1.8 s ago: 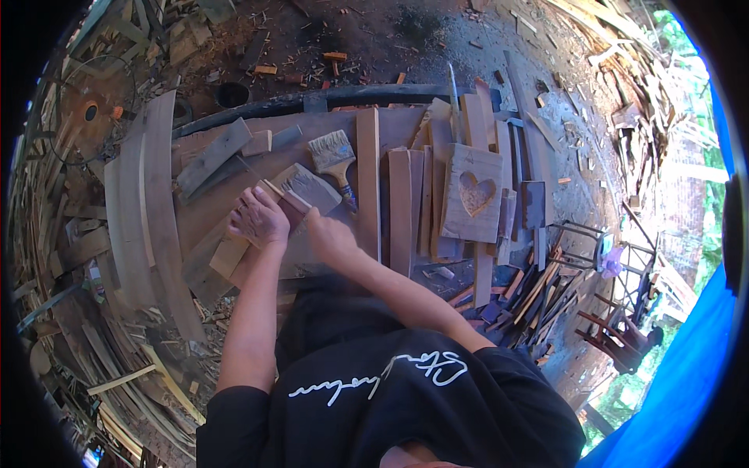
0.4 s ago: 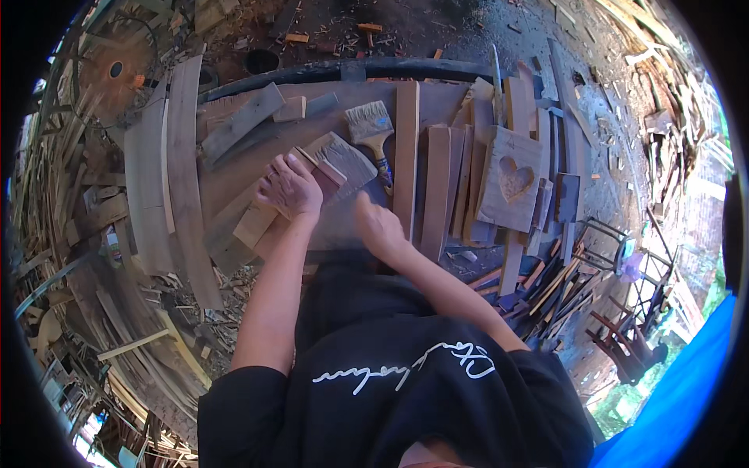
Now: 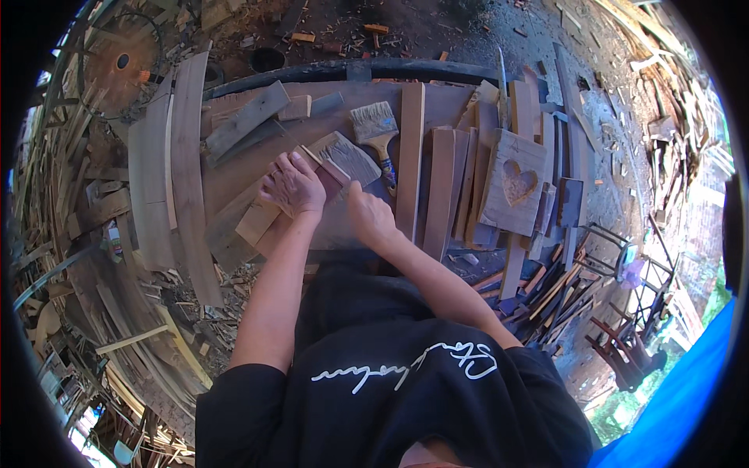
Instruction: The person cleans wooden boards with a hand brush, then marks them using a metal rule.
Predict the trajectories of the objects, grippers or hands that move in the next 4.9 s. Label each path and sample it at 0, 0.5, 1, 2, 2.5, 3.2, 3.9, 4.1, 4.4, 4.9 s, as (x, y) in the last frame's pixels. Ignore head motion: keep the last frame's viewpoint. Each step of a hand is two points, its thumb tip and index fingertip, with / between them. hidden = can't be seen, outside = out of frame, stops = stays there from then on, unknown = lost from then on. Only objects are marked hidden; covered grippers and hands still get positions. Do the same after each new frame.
thin hand saw with a short handle: (328, 167) (335, 178) (350, 187) (334, 178) (350, 186) (350, 187) (349, 187) (333, 172) (349, 183) (423, 241)
right hand: (360, 205)/(364, 203) (366, 215)/(369, 212) (377, 227)/(380, 223) (365, 214)/(368, 210) (376, 223)/(379, 219) (374, 223)/(376, 219) (368, 213)/(373, 211) (364, 209)/(369, 208) (371, 216)/(376, 215) (447, 274)/(452, 271)

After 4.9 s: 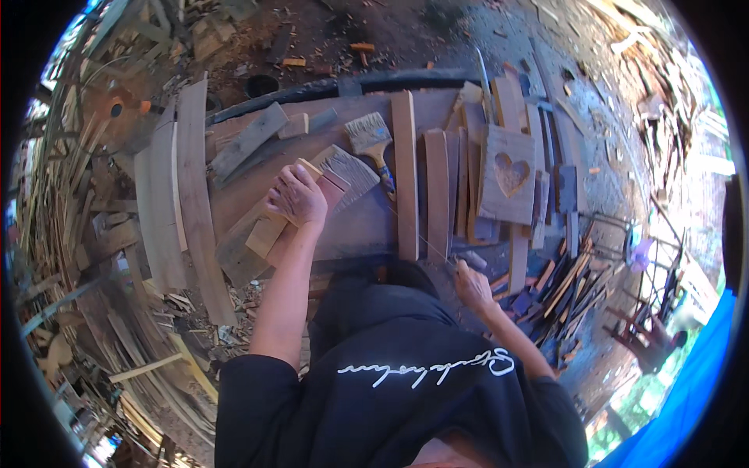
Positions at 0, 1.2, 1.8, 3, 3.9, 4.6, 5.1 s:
thin hand saw with a short handle: (428, 243) (412, 179) (406, 190) (412, 202) (393, 190) (388, 194) (459, 190)
short pale yellow wood block: (276, 215) (206, 214) (195, 217) stops
flat grey wooden board: (248, 142) (248, 142) (247, 141) (234, 157) (251, 175) (263, 149) (251, 150)
left hand: (296, 168)/(287, 170) (228, 178)/(197, 171) (252, 161)/(227, 143) (222, 145)/(227, 145) (238, 174)/(244, 169) (252, 156)/(255, 159) (406, 200)/(400, 187)
right hand: (454, 273)/(459, 270) (435, 223)/(440, 219) (431, 231)/(437, 228) (432, 241)/(436, 237) (417, 229)/(422, 227) (411, 230)/(415, 226) (454, 233)/(457, 230)

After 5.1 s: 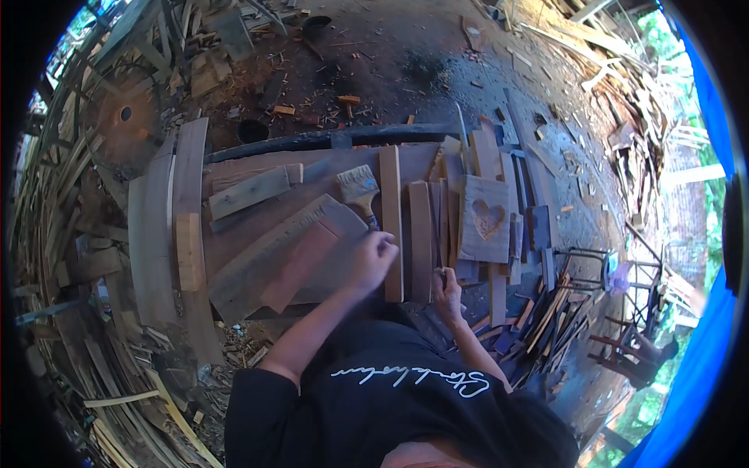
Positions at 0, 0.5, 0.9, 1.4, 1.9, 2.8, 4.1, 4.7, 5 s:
thin hand saw with a short handle: (440, 236) (462, 255) (468, 256) (464, 246) hidden hidden hidden hidden (350, 281)
thick brown wooden batten: (420, 241) (416, 240) (399, 240) (425, 240) stops
left hand: (393, 246)/(387, 234) (424, 251)/(410, 219) (387, 238)/(383, 224) (417, 235)/(414, 221) (607, 359)/(602, 362) (553, 353)/(549, 350) (371, 345)/(364, 347) (346, 339)/(329, 337) (325, 330)/(302, 320)
right hand: (437, 275)/(439, 273) (458, 298)/(458, 297) (465, 297)/(465, 296) (463, 291)/(462, 290) (453, 270)/(452, 270) (430, 265)/(429, 267) (436, 293)/(430, 290) (423, 312)/(418, 306) (384, 311)/(383, 305)

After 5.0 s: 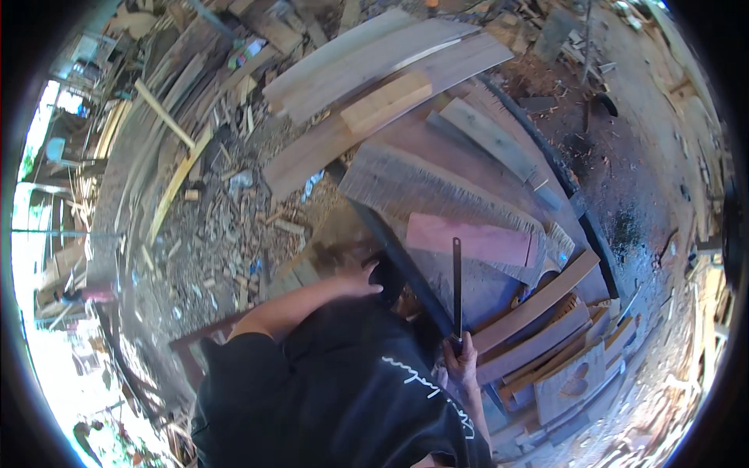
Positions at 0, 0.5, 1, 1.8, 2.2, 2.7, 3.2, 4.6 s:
thin hand saw with a short handle: (458, 292) (511, 267) (505, 293) hidden hidden (504, 297) (491, 300) (496, 251)
reddish wooden board: (472, 240) (472, 240) (472, 240) (472, 240) (472, 240) (472, 240) (477, 250) (437, 216)
left hand: (381, 292)/(375, 260) (392, 271)/(386, 234) (374, 303)/(402, 280) (280, 385)/(302, 398) (243, 410)/(239, 420) (472, 164)/(492, 141) (507, 220)/(501, 193) (511, 202)/(502, 198)
right hand: (444, 344)/(450, 340) (464, 297)/(469, 297) (463, 312)/(465, 314) (475, 315)/(471, 315) (461, 315)/(459, 320) (454, 315)/(451, 318) (446, 316)/(446, 319) (460, 296)/(462, 300)

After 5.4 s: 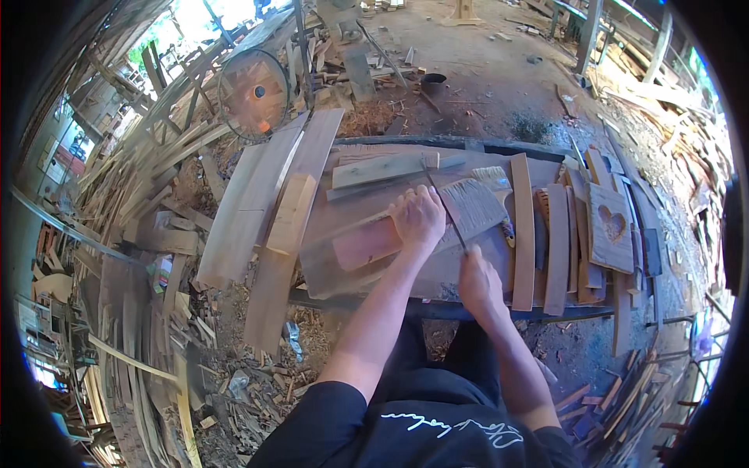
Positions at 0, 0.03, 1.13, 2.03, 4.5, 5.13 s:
left hand: (430, 190)/(423, 199) (430, 189)/(423, 198) (440, 207)/(437, 209) outside unknown
right hand: (467, 264)/(474, 268) (464, 257)/(471, 261) (462, 260)/(468, 264) (464, 261)/(470, 262) (460, 261)/(462, 256) (455, 260)/(458, 255)

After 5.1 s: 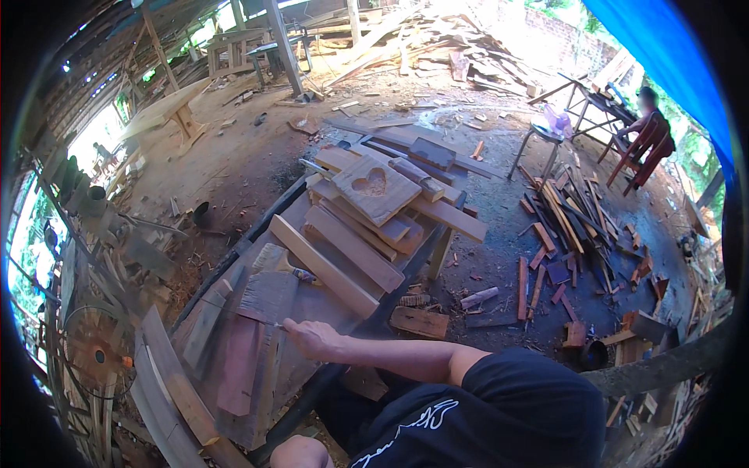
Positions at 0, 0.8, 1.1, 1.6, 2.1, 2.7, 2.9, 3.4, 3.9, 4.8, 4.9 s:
thin hand saw with a short handle: (258, 319) (248, 310) (250, 302) (247, 309) (256, 317) (259, 320) (242, 315) (260, 318) (263, 317) (258, 317) (241, 307)
right hand: (295, 336)/(293, 331) (299, 326)/(303, 321) (298, 323)/(300, 317) (297, 327)/(301, 323) (302, 335)/(302, 332) (310, 336)/(311, 332) (295, 331)/(297, 329) (306, 333)/(309, 327) (309, 332)/(315, 326) (306, 329)/(309, 323) (294, 322)/(295, 316)

